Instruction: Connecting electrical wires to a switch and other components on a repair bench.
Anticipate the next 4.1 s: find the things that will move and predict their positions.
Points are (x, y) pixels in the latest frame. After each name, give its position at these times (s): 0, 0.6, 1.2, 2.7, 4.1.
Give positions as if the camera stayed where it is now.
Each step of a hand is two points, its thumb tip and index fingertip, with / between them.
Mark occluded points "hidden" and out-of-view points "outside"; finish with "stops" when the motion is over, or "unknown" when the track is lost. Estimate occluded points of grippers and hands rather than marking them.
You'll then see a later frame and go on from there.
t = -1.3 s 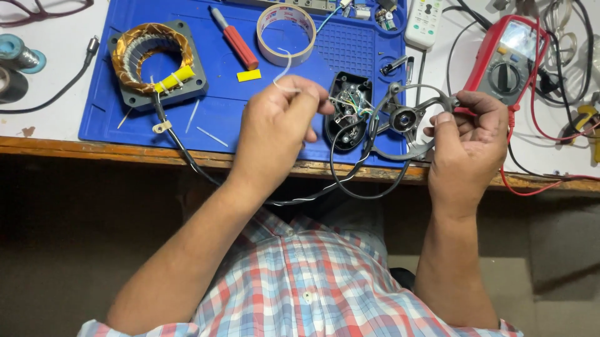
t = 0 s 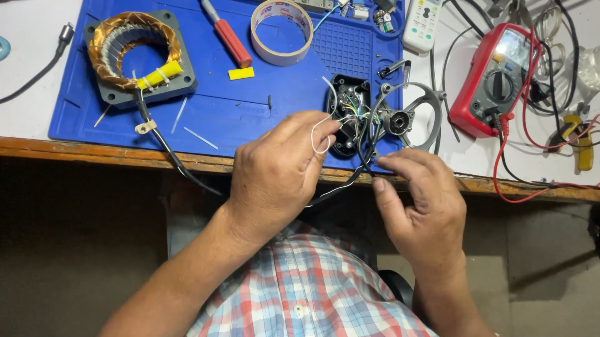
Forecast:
thin white wire: (321, 135) (369, 110) (384, 129) (348, 122) (351, 80)
thin black cable loop: (367, 170) (367, 170) (367, 170) hidden (397, 154)
left hand: (325, 135)/(337, 124) (347, 113)/(353, 111) (345, 136)/(343, 107) (358, 171)/(346, 176) (348, 125)/(341, 125)
right hand: (381, 175)/(384, 159) (380, 114)/(387, 92) (414, 135)/(416, 138) (371, 167)/(370, 157) (380, 158)/(386, 146)

